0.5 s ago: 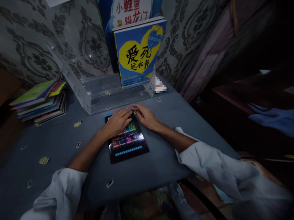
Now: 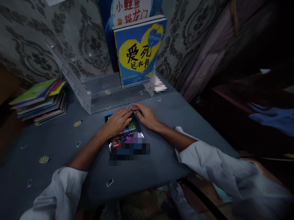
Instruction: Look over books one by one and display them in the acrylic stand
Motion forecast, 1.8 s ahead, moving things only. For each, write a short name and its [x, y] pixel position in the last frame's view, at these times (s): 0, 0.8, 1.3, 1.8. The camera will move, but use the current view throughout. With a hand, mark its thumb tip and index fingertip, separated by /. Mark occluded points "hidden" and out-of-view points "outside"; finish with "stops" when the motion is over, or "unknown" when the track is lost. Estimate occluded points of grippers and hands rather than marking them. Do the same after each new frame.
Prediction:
left hand: [131, 118]/[134, 112] [133, 120]/[134, 114] [132, 119]/[134, 114] [122, 111]/[127, 110]
right hand: [137, 111]/[130, 104] [134, 113]/[127, 107] [134, 113]/[127, 107] [129, 118]/[126, 110]

